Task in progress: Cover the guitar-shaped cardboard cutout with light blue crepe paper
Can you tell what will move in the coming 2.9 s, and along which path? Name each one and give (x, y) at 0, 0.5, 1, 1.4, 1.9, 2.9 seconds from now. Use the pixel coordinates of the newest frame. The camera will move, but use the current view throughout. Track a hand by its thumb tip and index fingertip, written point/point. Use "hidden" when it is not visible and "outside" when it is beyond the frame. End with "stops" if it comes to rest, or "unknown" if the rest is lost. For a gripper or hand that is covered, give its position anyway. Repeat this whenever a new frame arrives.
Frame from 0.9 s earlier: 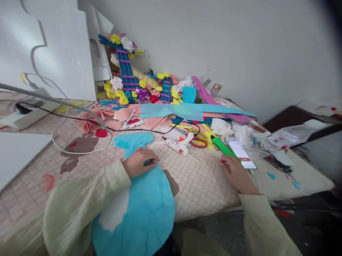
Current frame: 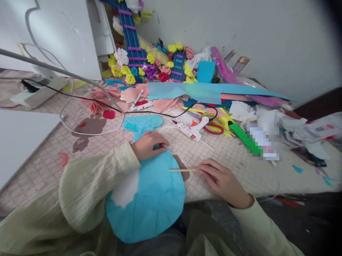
thin wooden stick: (192, 170) (193, 167) (190, 162) (191, 159) (216, 156) (178, 166)
left hand: (166, 149)/(168, 148) (166, 149)/(168, 148) (166, 148)/(168, 147) (166, 149)/(168, 148) (166, 148)/(169, 146) (151, 169)/(155, 169)
right hand: (202, 172)/(196, 171) (202, 170)/(196, 169) (199, 164)/(193, 165) (199, 162)/(193, 163) (213, 157)/(208, 156) (195, 166)/(189, 164)

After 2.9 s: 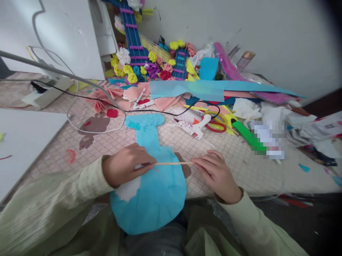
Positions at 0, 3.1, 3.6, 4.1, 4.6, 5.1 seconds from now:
thin wooden stick: (179, 164) (172, 169) (170, 168) (167, 168) (174, 169) (175, 172)
right hand: (196, 164)/(190, 161) (179, 165)/(176, 163) (181, 166)/(175, 165) (179, 165)/(173, 165) (182, 168)/(172, 166) (181, 176)/(174, 172)

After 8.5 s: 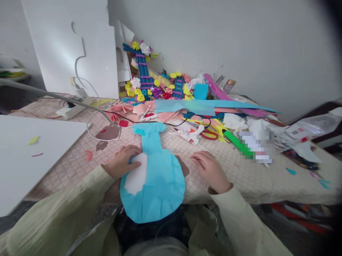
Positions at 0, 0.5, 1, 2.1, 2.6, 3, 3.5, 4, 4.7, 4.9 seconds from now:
light blue paper-covered guitar cutout: (153, 167) (156, 163) (161, 181) (161, 198) (160, 199) (160, 196) (161, 196) (162, 181) (168, 153) (167, 151)
thin wooden stick: (200, 159) (236, 162) stops
left hand: (140, 162)/(141, 154) (143, 167)/(140, 158) (144, 186)/(144, 176) (143, 196)/(140, 187) (142, 196)/(140, 189) (142, 195)/(140, 187) (143, 195)/(142, 186) (144, 177)/(144, 168) (172, 141)/(163, 128) (181, 143)/(163, 117)
right hand: (195, 159)/(193, 159) (216, 164)/(211, 156) (183, 172)/(182, 172) (190, 193)/(187, 196) (187, 193)/(184, 196) (188, 195)/(183, 194) (184, 196)/(189, 194) (187, 174)/(187, 178) (187, 149)/(186, 153) (183, 144)/(182, 147)

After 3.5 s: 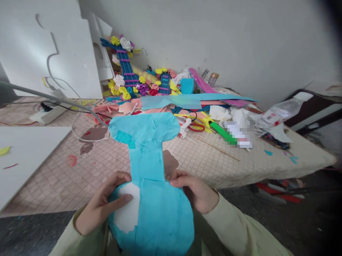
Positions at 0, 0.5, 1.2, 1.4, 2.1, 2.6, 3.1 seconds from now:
light blue paper-covered guitar cutout: (150, 191) (149, 175) (155, 148) (153, 147) (152, 144) (147, 139) (142, 135)
left hand: (131, 192)/(130, 184) (131, 174)/(131, 165) (158, 136)/(149, 125) (167, 138)/(148, 113) (163, 135)/(151, 108) (155, 126)/(148, 105) (148, 121)/(145, 104)
right hand: (170, 187)/(176, 185) (172, 165)/(173, 170) (172, 142)/(172, 146) (168, 137)/(168, 141) (166, 137)/(164, 139) (188, 127)/(178, 124) (187, 127)/(178, 126)

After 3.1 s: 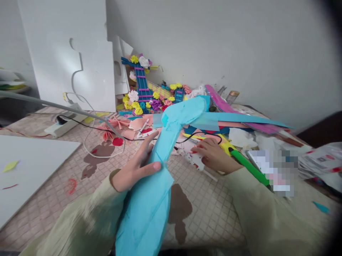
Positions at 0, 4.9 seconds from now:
white hot glue gun: (192, 157) (202, 161)
left hand: (162, 163)/(159, 132) (164, 183)/(158, 134)
right hand: (203, 156)/(192, 152) (199, 161)/(197, 161)

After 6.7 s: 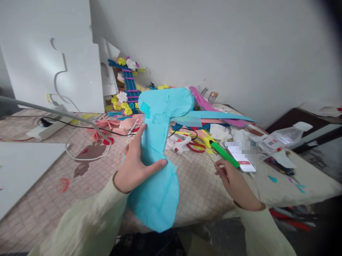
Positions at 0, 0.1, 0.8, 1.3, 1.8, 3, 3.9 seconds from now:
light blue paper-covered guitar cutout: (153, 157) (155, 155) (156, 152) (156, 150) (156, 149) (155, 149) (167, 160)
thin wooden stick: (218, 168) (220, 176) (190, 174) (190, 173) (189, 174) (191, 178) (197, 171)
right hand: (217, 170)/(215, 170) (217, 178)/(215, 175) (195, 182)/(192, 180) (195, 178)/(190, 179) (191, 179)/(188, 183) (193, 183)/(189, 181) (190, 175)/(187, 182)

